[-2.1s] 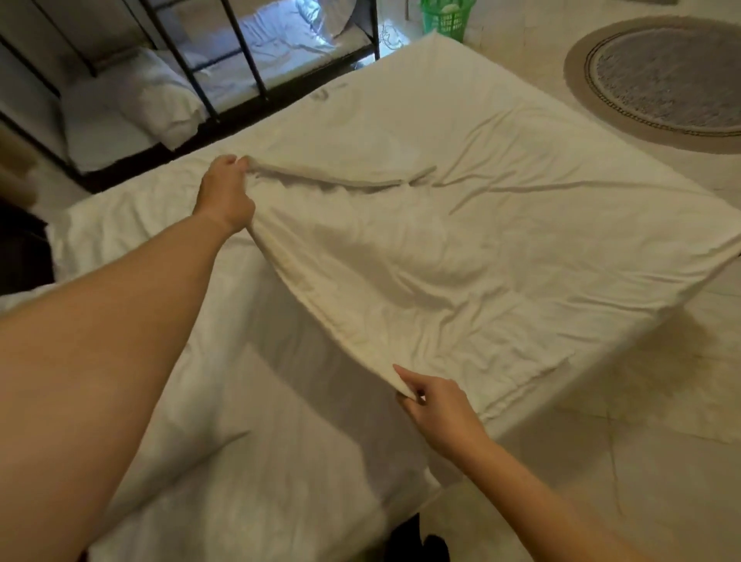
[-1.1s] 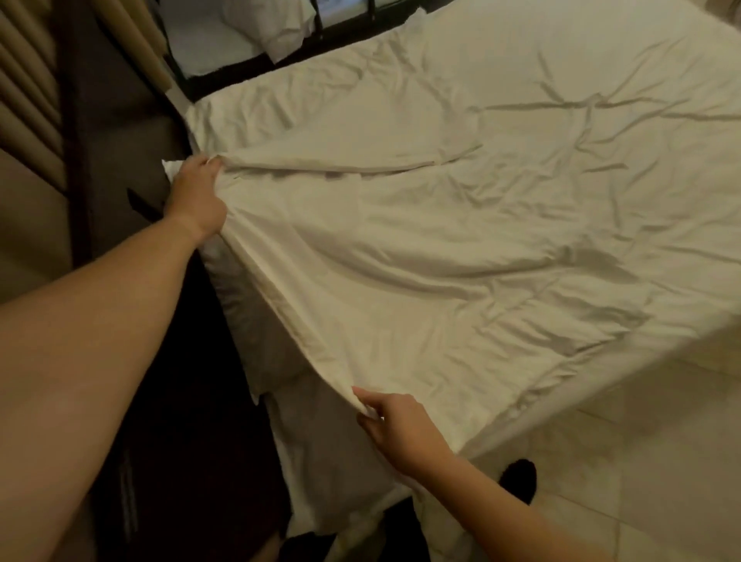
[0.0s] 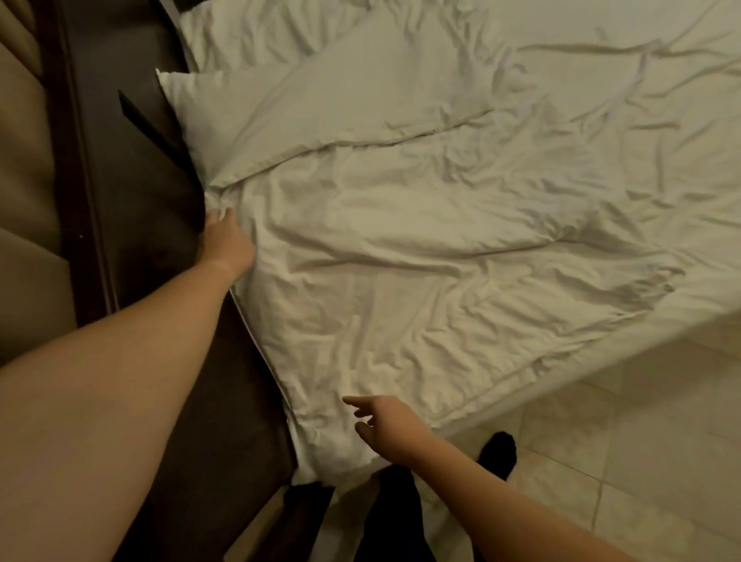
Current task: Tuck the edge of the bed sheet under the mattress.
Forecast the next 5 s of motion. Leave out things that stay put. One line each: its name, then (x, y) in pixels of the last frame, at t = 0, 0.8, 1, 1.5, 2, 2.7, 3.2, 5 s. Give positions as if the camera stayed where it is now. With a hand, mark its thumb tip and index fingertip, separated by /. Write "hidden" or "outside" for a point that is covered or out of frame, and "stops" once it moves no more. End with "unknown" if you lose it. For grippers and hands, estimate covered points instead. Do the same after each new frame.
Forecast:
white top sheet: (405, 209) (401, 205) (401, 205) (401, 205) (427, 226) (437, 229) (436, 232) (442, 249)
left hand: (239, 239)/(229, 221) (368, 308)/(351, 291) (433, 354)/(412, 334) (513, 375)/(487, 335) (502, 364)/(498, 352) (504, 379)/(482, 359) (445, 395)/(432, 383) (316, 473)/(322, 473)
right hand: (359, 421)/(343, 394) (564, 343)/(548, 320) (617, 322)/(605, 298) (665, 281)/(673, 256) (681, 270)/(688, 271) (685, 290)/(677, 265) (647, 307)/(640, 280) (642, 351)/(628, 341)

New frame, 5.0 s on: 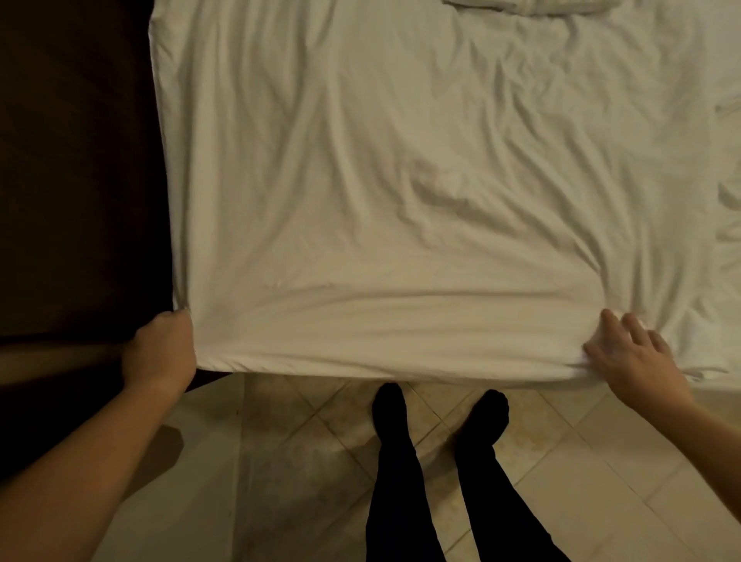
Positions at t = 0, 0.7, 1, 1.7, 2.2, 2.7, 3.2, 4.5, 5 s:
white top sheet: (434, 151) (426, 143) outside stops
left hand: (170, 340)/(178, 344) (285, 342)/(267, 303) (267, 348)/(252, 324) (232, 303)/(223, 245) (296, 226)/(277, 158) (696, 270)/(625, 167) outside outside outside
right hand: (622, 387)/(611, 370) (573, 337)/(583, 319) (594, 346)/(610, 313) outside outside outside unknown

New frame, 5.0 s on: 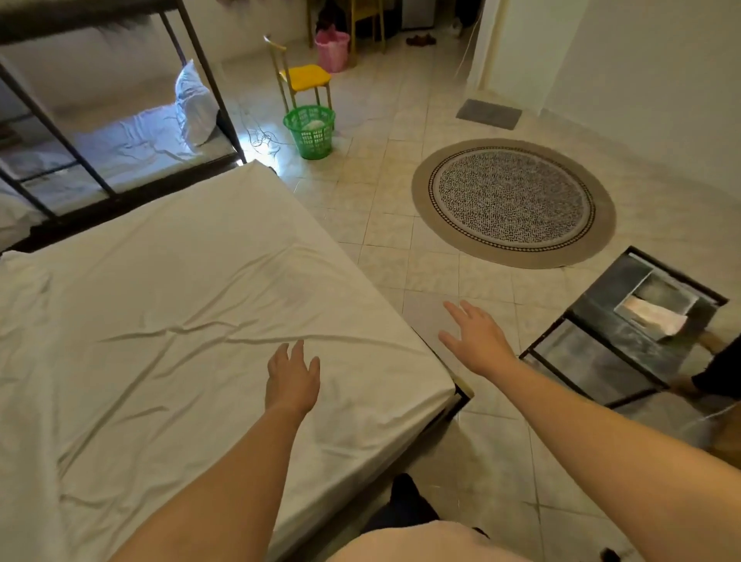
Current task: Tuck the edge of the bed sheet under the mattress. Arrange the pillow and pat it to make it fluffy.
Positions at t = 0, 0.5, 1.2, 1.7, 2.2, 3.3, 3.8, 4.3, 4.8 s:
left hand: (314, 357)/(298, 341) (354, 290)/(337, 284) (384, 235)/(364, 239) (322, 169)/(306, 173) (275, 118)/(262, 124) (165, 73)/(155, 79) (112, 78)/(101, 87) (10, 109)/(1, 122) outside
right hand: (441, 331)/(449, 300) (450, 258)/(449, 237) (436, 189)/(424, 178) (367, 135)/(358, 126) (313, 90)/(305, 83) (188, 52)/(177, 50) (122, 61)/(109, 62) (18, 88)/(1, 91) outside

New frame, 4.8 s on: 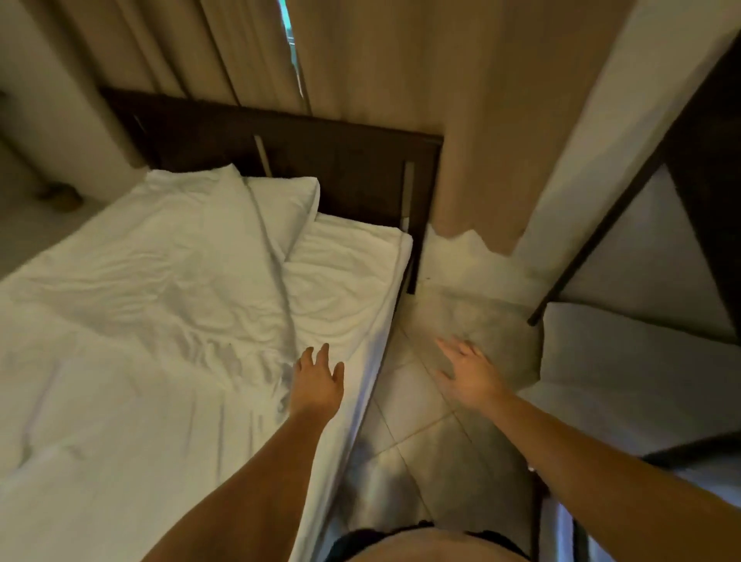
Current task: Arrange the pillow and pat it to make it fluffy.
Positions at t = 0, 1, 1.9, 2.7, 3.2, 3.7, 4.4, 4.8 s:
white pillow: (284, 209) (284, 209) (275, 207) (288, 198) (317, 222) (327, 237) (324, 222) (343, 195)
left hand: (339, 364)/(325, 347) (290, 221)/(275, 223) (289, 234)/(275, 228) (293, 220)/(284, 206) (327, 237)/(322, 226) (293, 231)/(290, 238) (287, 215)/(285, 223) (316, 198)/(322, 204)
right hand: (437, 368)/(439, 334) (337, 199)/(331, 189) (298, 201)/(288, 194) (317, 174)/(307, 171) (353, 195)/(344, 194) (309, 193)/(310, 186) (294, 161)/(298, 167) (311, 132)/(310, 135)

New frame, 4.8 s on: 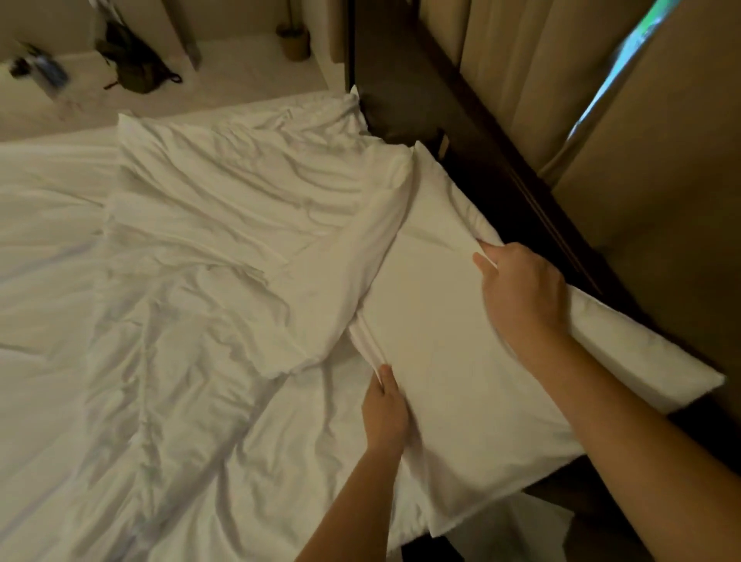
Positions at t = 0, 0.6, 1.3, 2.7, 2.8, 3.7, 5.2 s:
white top sheet: (243, 290) (243, 290) (243, 290) (243, 290) (243, 290) (293, 297) (266, 308)
white pillow: (475, 342) (591, 485) (386, 535) (27, 495) stops
left hand: (382, 363)/(395, 366) (424, 457)/(438, 442) (120, 486)/(189, 441) outside outside (189, 344)/(172, 357) (352, 461)/(349, 457)
right hand: (483, 253)/(483, 249) (661, 354)/(644, 319) (418, 353)/(427, 292) outside (20, 380)/(37, 363) (330, 296)/(331, 295) (340, 364)/(374, 351)

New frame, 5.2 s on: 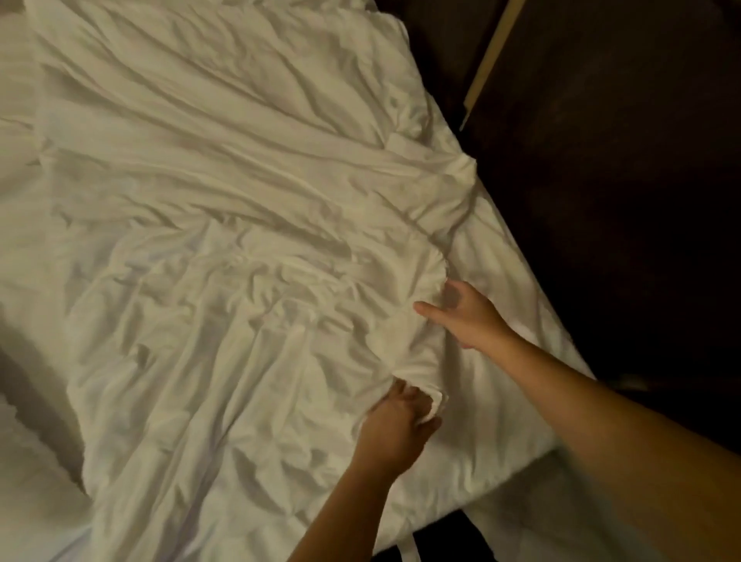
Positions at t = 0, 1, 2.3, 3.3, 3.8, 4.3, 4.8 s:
white top sheet: (278, 249) (321, 283) (323, 339) (298, 344) (311, 343) (306, 333) (309, 361)
left hand: (441, 418)/(433, 413) (431, 450)/(439, 440) outside/(225, 519) outside outside unknown
right hand: (415, 304)/(443, 286) (619, 368)/(608, 355) (494, 462)/(485, 407) (518, 463)/(513, 450) (577, 426)/(617, 416) (575, 421)/(595, 411) (594, 402)/(618, 386)

